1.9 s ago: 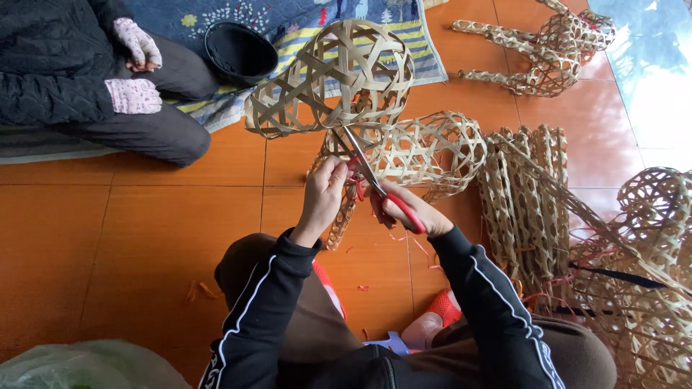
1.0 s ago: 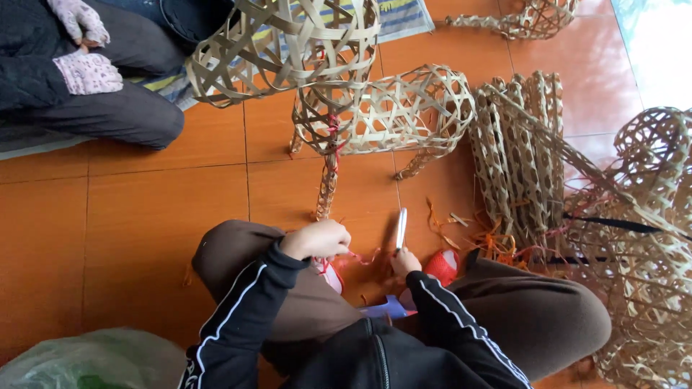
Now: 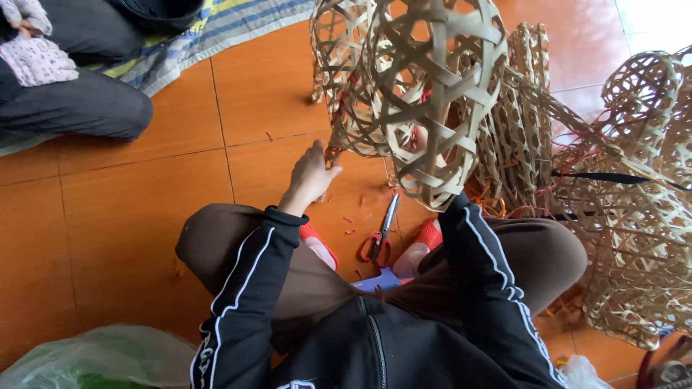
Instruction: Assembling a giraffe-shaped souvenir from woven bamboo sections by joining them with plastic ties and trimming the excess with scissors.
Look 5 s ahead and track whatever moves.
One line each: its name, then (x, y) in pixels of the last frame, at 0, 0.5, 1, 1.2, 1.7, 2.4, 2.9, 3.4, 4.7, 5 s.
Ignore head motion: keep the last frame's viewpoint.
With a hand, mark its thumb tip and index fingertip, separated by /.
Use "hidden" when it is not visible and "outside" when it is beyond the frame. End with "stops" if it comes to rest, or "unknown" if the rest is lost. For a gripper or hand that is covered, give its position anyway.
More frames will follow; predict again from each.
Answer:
woven bamboo giraffe: (395, 86) (383, 82) (364, 86) (349, 93) (364, 87) (374, 82) (352, 80) (353, 76) (341, 79) (341, 81)
left hand: (340, 169)/(320, 145) (332, 154)/(318, 131) (327, 151)/(322, 132) (326, 152)/(323, 139) (324, 146)/(318, 136) (332, 151)/(321, 132) (359, 164)/(348, 160) (348, 134)/(330, 116) (348, 124)/(335, 120) (345, 123)/(334, 120)
right hand: (369, 155)/(371, 143) (413, 124)/(403, 115) (360, 96)/(368, 12) (342, 64)/(327, 4) (466, 41)/outside (381, 150)/(394, 123) (356, 173)/(360, 129) (386, 135)/(381, 127) (363, 127)/(350, 128) (360, 126)/(350, 128)

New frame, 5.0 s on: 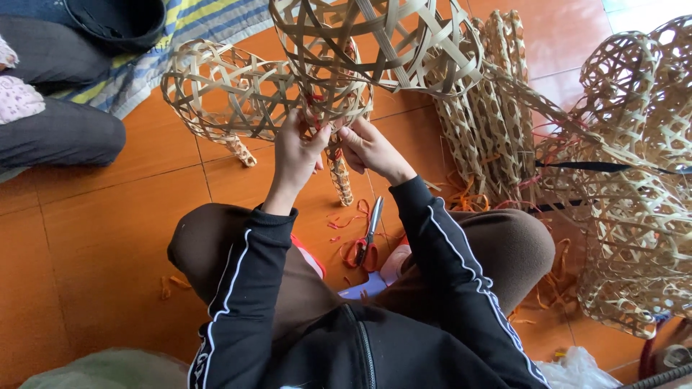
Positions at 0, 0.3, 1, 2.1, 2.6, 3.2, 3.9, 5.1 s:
woven bamboo giraffe: (322, 84) (320, 85) (296, 96) (324, 89) stops
red plastic tie: (354, 217) (354, 217) (354, 217) (330, 193) (346, 175) (347, 187) (349, 164) (334, 153)
left hand: (329, 126)/(318, 123) (326, 127)/(317, 124) (314, 130)/(305, 125) (335, 201)/(338, 191) (315, 176)/(318, 179) (340, 185)/(345, 187) (346, 172)/(346, 173) (336, 156)/(343, 160)
right hand: (346, 127)/(337, 130) (345, 132)/(335, 131) (359, 151)/(350, 131) (335, 192)/(334, 185) (378, 175)/(379, 175) (344, 183)/(344, 180) (360, 151)/(360, 154) (343, 164)/(334, 147)

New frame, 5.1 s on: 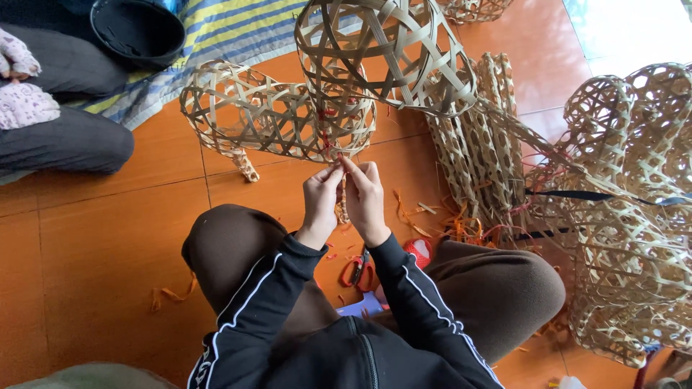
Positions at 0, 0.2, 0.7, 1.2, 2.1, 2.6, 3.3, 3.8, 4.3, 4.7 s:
woven bamboo giraffe: (328, 97) (328, 97) (328, 97) (328, 97) (328, 97) (344, 102) (342, 107) (347, 105) (349, 102) (342, 112)
red plastic tie: (341, 162) (342, 163) (345, 165) (350, 166) (347, 167) (348, 164) (349, 163) (349, 166) (355, 167) (357, 176)
left hand: (342, 165)/(349, 170) (343, 163)/(349, 164) (349, 163)/(350, 163) (350, 164)/(356, 170) (328, 158)/(328, 160) (345, 161)/(345, 157) (343, 158)/(345, 147) (345, 156)/(349, 141) (347, 153)/(350, 144) (347, 168)/(336, 170)
right hand: (349, 174)/(342, 156) (346, 178)/(349, 163) (350, 183)/(349, 187) (353, 174)/(355, 180) (353, 177)/(356, 183) (353, 169)/(357, 174) (362, 162)/(354, 148) (372, 162)/(361, 139) (372, 157)/(367, 158) (369, 157)/(365, 159)

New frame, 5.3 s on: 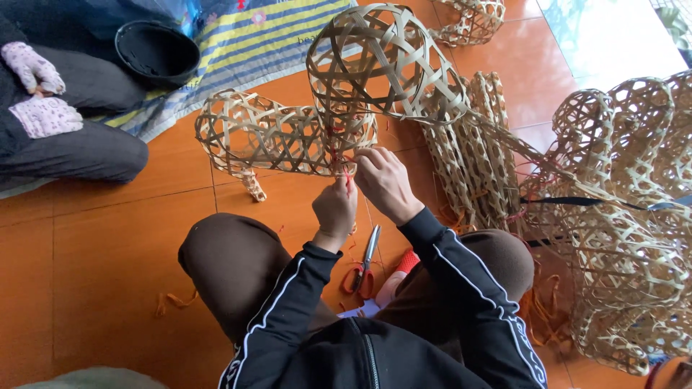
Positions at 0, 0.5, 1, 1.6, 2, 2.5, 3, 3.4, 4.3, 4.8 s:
woven bamboo giraffe: (335, 119) (332, 116) (327, 125) (344, 124) (351, 123) (369, 129) (371, 135) (369, 133) (368, 133) (378, 131)
red plastic tie: (347, 175) (346, 173) (355, 181) (356, 161) (356, 167) (389, 167) (369, 176) (372, 177) (366, 174) (366, 171)
left hand: (347, 178)/(345, 183) (343, 181)/(344, 181) (356, 179)/(355, 191) (345, 157)/(360, 148) (356, 158)/(358, 157) (368, 178)/(374, 176) (369, 179)/(376, 181) (368, 171)/(377, 171) (360, 172)/(367, 171) (370, 184)/(366, 183)
right hand: (361, 164)/(357, 162) (367, 162)/(364, 165) (366, 162)/(362, 166) (365, 155)/(360, 156) (365, 167)/(365, 162) (420, 172)/(413, 161) (380, 181)/(371, 159) (381, 179)/(378, 173) (376, 174)/(369, 171) (376, 177)/(372, 175)

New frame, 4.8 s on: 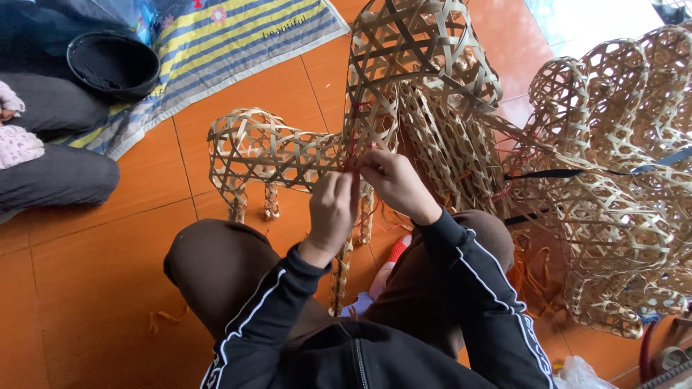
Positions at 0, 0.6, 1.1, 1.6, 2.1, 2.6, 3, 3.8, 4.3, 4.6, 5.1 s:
woven bamboo giraffe: (362, 124) (364, 130) (363, 130) (372, 127) (381, 128) (391, 136) (390, 140) (379, 137) (377, 132) (373, 141) (364, 147)
red plastic tie: (354, 166) (357, 166) (366, 164) (371, 178) (375, 182) (381, 191) (376, 197) (370, 188) (359, 196) (366, 191) (360, 179)
left hand: (358, 179)/(355, 178) (357, 180)/(358, 187) (367, 179)/(368, 187) (370, 192)/(368, 197) (371, 200)/(368, 206) (372, 192)/(372, 200) (376, 191)/(375, 194) (373, 194)/(372, 198) (375, 192)/(366, 188) (372, 188)/(369, 196) (379, 192)/(379, 190)
right hand: (364, 172)/(360, 170) (381, 141)/(385, 148) (375, 146)/(391, 151) (383, 187)/(380, 184) (411, 168)/(377, 175) (381, 215)/(387, 220) (377, 217)/(378, 219) (378, 186)/(378, 190) (381, 190)/(380, 194) (376, 186)/(373, 186) (379, 183)/(361, 177)

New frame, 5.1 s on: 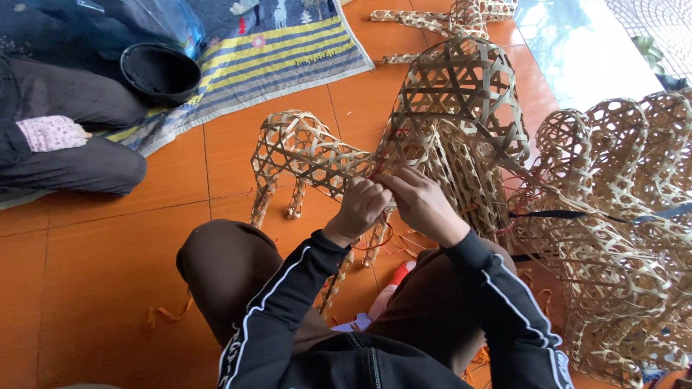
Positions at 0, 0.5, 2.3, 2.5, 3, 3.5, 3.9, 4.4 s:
woven bamboo giraffe: (395, 140) (395, 137) (354, 111) (357, 97) stops
red-handled scissors: hidden hidden (331, 255) (340, 261) (357, 253) (382, 213) (367, 186) (348, 251)
red plastic tie: (378, 178) (378, 177) (326, 178) (326, 178) (327, 168) (330, 169) (326, 194) (319, 205)
left hand: (393, 194)/(391, 193) (385, 189)/(387, 188) (322, 201)/(314, 181) (312, 180)/(311, 173) (333, 169)/(327, 173) (320, 171)/(325, 186) (329, 188)/(329, 204) (347, 293)/(342, 296)
right hand: (394, 185)/(378, 177) (391, 181)/(387, 185) (314, 264)/(317, 266) (326, 278)/(334, 270) (349, 248)/(358, 252) (376, 225)/(377, 221) (366, 194)/(364, 194) (364, 252)/(361, 251)

